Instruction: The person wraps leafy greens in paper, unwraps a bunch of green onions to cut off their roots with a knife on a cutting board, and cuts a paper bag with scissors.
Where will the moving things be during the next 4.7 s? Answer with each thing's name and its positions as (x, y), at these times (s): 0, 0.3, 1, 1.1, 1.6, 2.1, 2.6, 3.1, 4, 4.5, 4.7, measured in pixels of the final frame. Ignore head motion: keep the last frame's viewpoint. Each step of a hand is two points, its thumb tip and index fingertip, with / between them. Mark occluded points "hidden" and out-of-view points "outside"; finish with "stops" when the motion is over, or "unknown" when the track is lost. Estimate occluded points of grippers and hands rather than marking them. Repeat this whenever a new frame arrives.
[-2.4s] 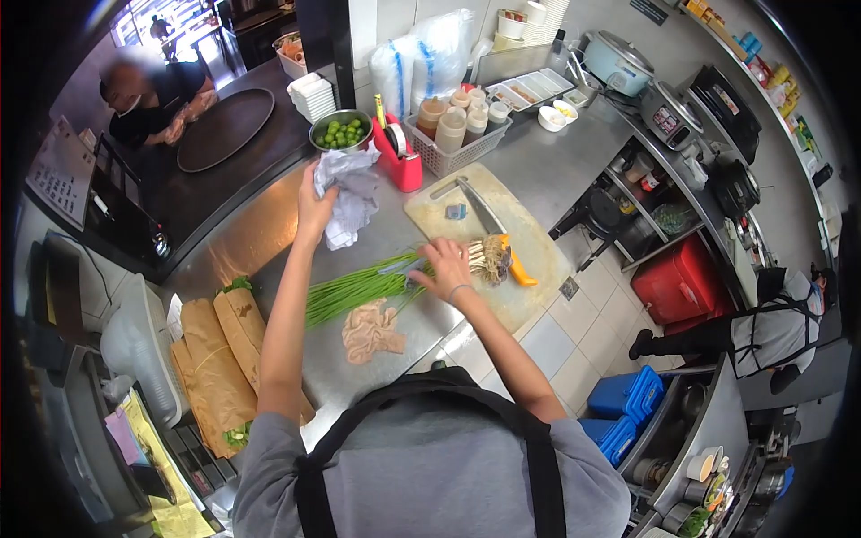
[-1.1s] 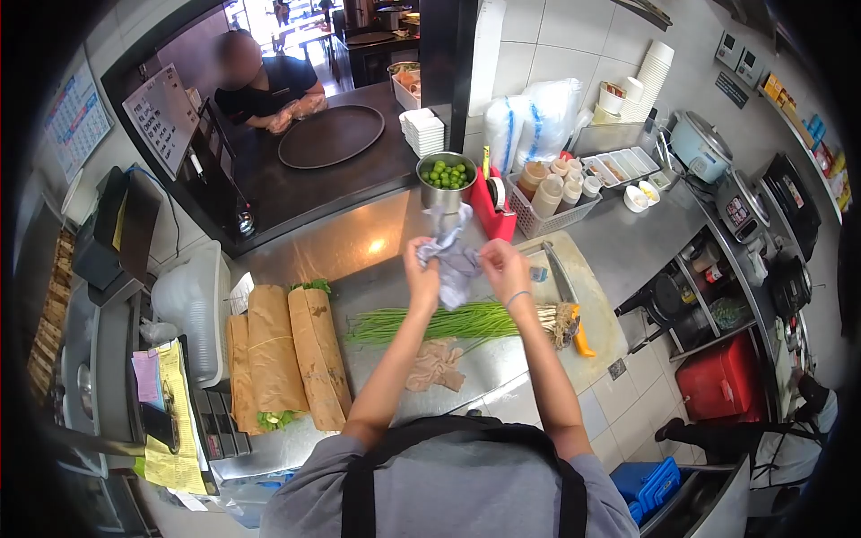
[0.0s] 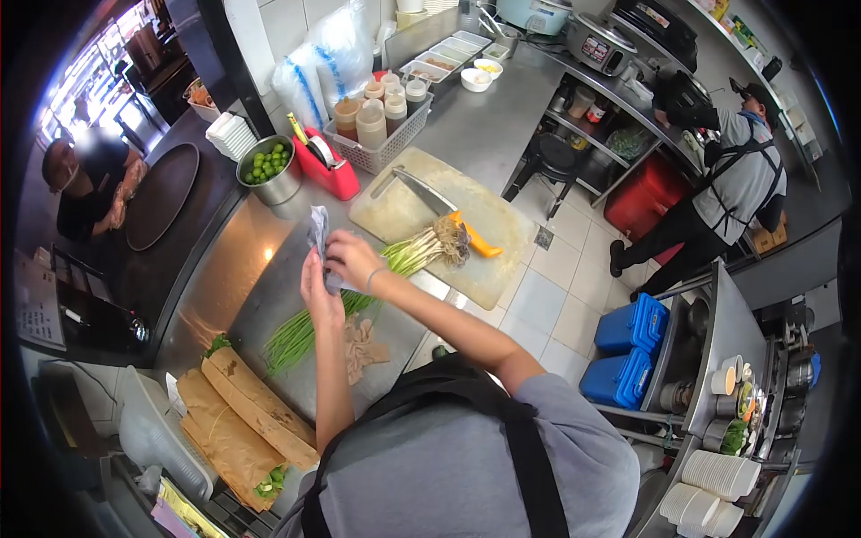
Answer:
crumpled white paper wrapper: (323, 249) (329, 265) (362, 259) (370, 257) (354, 266) (311, 251) (298, 266) (298, 391) outside outside outside
soiled gray paper scrap: (455, 237) (455, 237) (470, 239) (467, 238) (417, 203) (338, 242) hidden hidden hidden hidden hidden
left hand: (315, 260)/(313, 251) (313, 266)/(304, 258) (338, 260)/(323, 248) (348, 262)/(332, 252) (351, 269)/(344, 251) (334, 259)/(333, 249) (321, 270)/(302, 256) (325, 380)/(298, 365) (347, 526)/(338, 527) outside outside
right hand: (331, 263)/(329, 252) (397, 255)/(392, 236) (484, 236)/(485, 232) (484, 231)/(485, 227) (438, 204)/(442, 200) (347, 277)/(342, 268) (339, 287)/(329, 261) (320, 365)/(307, 350) (340, 518)/(331, 520) (337, 508)/(326, 509) (359, 531)/(343, 536)

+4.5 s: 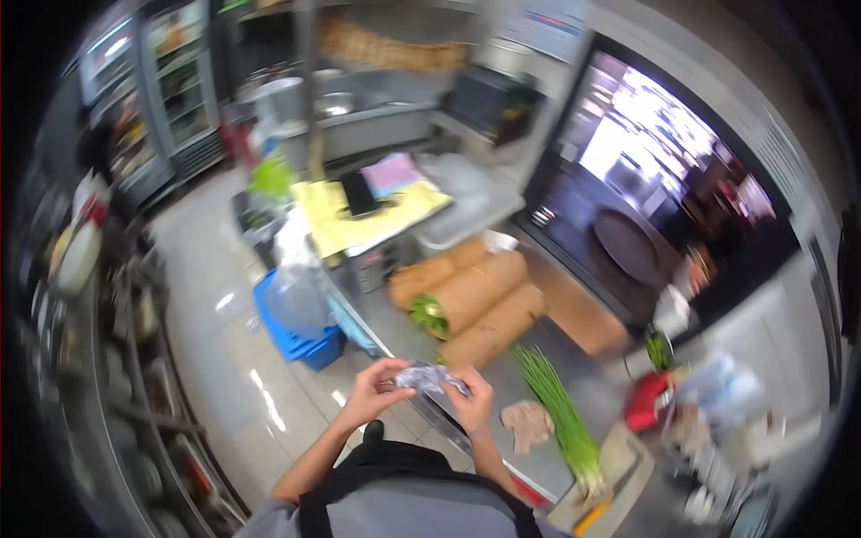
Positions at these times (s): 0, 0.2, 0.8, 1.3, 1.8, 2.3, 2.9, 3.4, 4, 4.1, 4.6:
crumpled white paper wrapper: (425, 379) (384, 390) (166, 174) (194, 199) hidden hidden hidden hidden hidden hidden hidden
bunch of green onions: (562, 417) (562, 417) (562, 417) (562, 417) (562, 417) (562, 417) (562, 417) (571, 428) (591, 435) (590, 435) (574, 415)
small blue-gray paper scrap: hidden hidden hidden hidden hidden hidden hidden (590, 485) (595, 484) (588, 486) (618, 448)
left hand: (409, 390)/(407, 366) (375, 398)/(375, 382) (173, 347)/(168, 337) (151, 327)/(165, 323) (193, 254)/(226, 241) (416, 368)/(461, 381) (569, 467)/(616, 439) (589, 457)/(606, 448) (605, 453)/(614, 447) (601, 455)/(614, 445) (601, 447)/(615, 433)
right hand: (441, 388)/(444, 379) (407, 397)/(406, 379) (205, 200)/(202, 179) (187, 283)/(194, 267) (258, 303)/(277, 277) (409, 407)/(443, 396) (588, 522)/(604, 521) (587, 520)/(606, 520) (586, 489)/(595, 484) (581, 488)/(588, 485) (615, 456)/(623, 449)

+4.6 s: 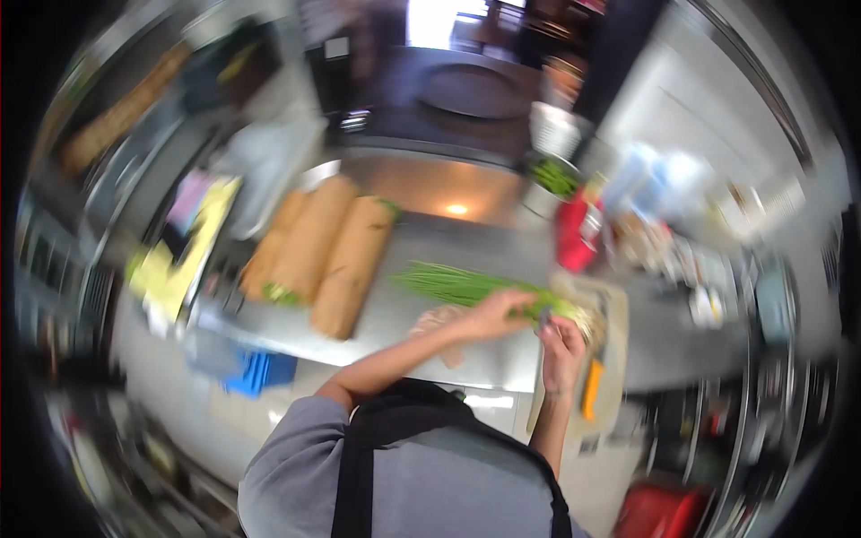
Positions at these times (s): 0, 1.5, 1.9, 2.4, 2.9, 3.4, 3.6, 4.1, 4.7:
crumpled beige gloves: (441, 330) (441, 330) (441, 330) (441, 330) (441, 330) (441, 330) (441, 330) (441, 330) (441, 380)
small blue-gray paper scrap: (545, 319) (81, 382) hidden hidden hidden hidden hidden hidden hidden
left hand: (524, 326)/(534, 301) (150, 475)/(149, 469) (131, 467)/(132, 466) (108, 448)/(109, 444) (130, 456)/(132, 447) (176, 460)/(181, 450) (227, 480)/(235, 469) (405, 455)/(411, 446) (457, 382)/(459, 375)
right hand: (544, 331)/(550, 319) (83, 381)/(79, 381) (150, 343)/(150, 337) (182, 445)/(183, 446) (272, 410)/(275, 407) (364, 533)/(372, 536) (393, 525)/(398, 524) (450, 512)/(450, 507) (458, 396)/(465, 374)

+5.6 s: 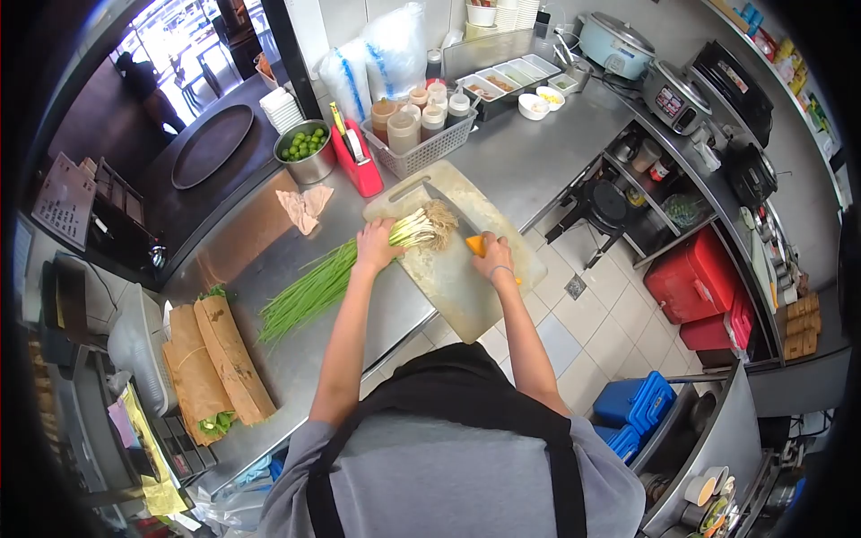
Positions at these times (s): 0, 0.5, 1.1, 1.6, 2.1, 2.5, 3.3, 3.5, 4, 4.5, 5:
orange-handled knife: (471, 235) (493, 268) (522, 268) (489, 301) (484, 304) (473, 301) (491, 289) (485, 293) (503, 321) (489, 293) (483, 284)
left hand: (403, 253)/(393, 219) (416, 253)/(410, 229) (430, 276)/(433, 254) (431, 280)/(432, 260) (433, 278)/(432, 261) (432, 276)/(431, 263) (430, 284)/(428, 269) (431, 278)/(426, 256) (416, 259)/(421, 249) (418, 261)/(425, 255) (425, 261)/(426, 251)
right hand: (481, 259)/(486, 235) (499, 289)/(494, 280) (525, 291)/(522, 280) (497, 318)/(500, 289) (498, 341)/(490, 306) (486, 340)/(476, 302) (506, 324)/(495, 291) (499, 326)/(492, 293) (511, 342)/(508, 305) (503, 326)/(494, 291) (495, 316)/(486, 284)

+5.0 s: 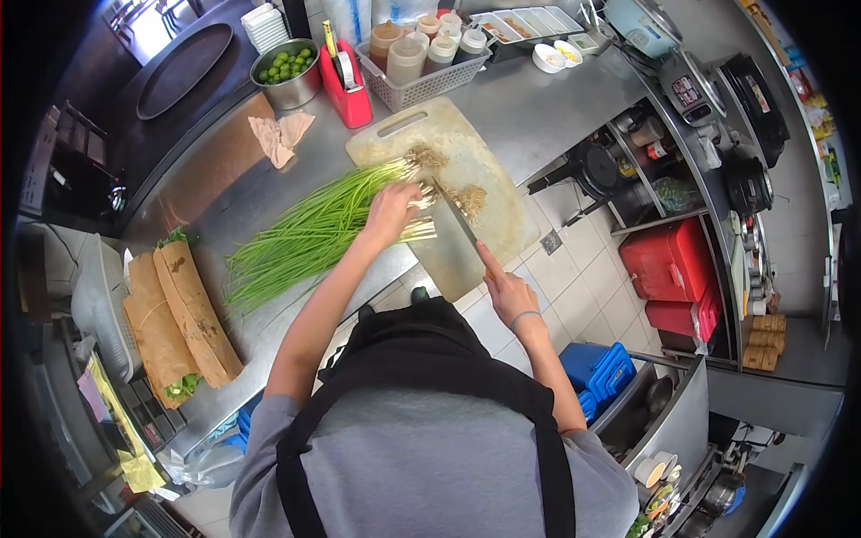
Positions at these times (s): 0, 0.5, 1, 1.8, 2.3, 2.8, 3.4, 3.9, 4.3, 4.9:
orange-handled knife: (478, 245) (476, 244) (463, 229) (479, 242) (476, 251) (485, 256) (476, 250) (488, 254) (467, 221) (454, 213)
left hand: (414, 210)/(417, 199) (412, 209)/(414, 202) (410, 207)/(412, 202) (408, 215)/(413, 208) (410, 205)/(404, 200) (427, 201)/(418, 194) (453, 181)/(457, 172) (396, 180)/(395, 163) (401, 186)/(402, 170) (403, 185)/(401, 168)
right hand: (488, 282)/(483, 247) (492, 281)/(483, 246) (484, 269)/(469, 232) (489, 281)/(485, 245) (487, 290)/(482, 253) (494, 295)/(492, 259) (491, 288)/(483, 253) (498, 290)/(495, 254) (479, 262)/(473, 224) (467, 252)/(459, 214)

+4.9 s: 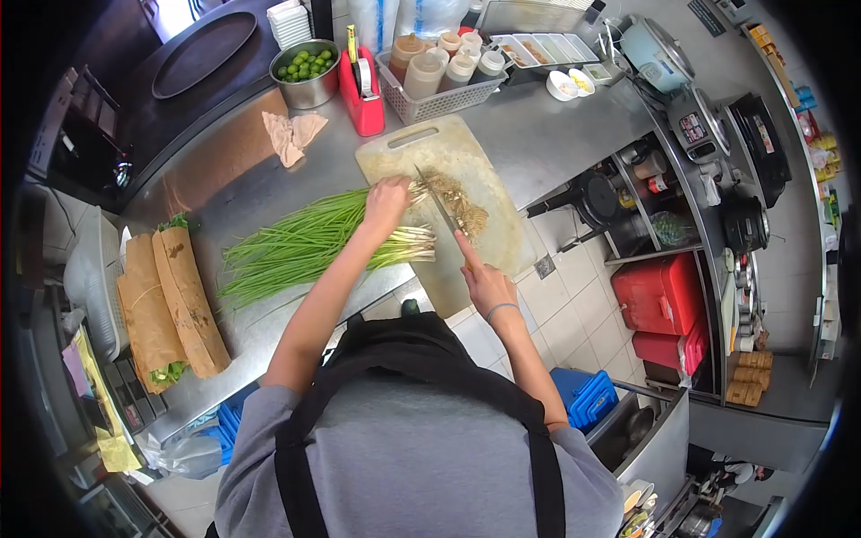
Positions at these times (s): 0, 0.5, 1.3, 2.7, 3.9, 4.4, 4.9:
bunch of green onions: (327, 241) (329, 241) (329, 237) (333, 214) (328, 195) (317, 196) (317, 196)
orange-handled knife: (456, 233) (459, 238) (447, 230) (493, 303) (441, 251) stops
left hand: (409, 199)/(408, 181) (409, 203)/(407, 188) (410, 204)/(411, 187) (397, 193)/(398, 158) (421, 197)/(413, 156) (337, 436)/(344, 412) (395, 502)/(392, 494)
right hand: (465, 271)/(461, 234) (471, 277)/(463, 238) (464, 271)/(452, 233) (491, 327)/(502, 288) (458, 262)/(480, 203) (375, 451)/(341, 436) (378, 284)/(377, 287)

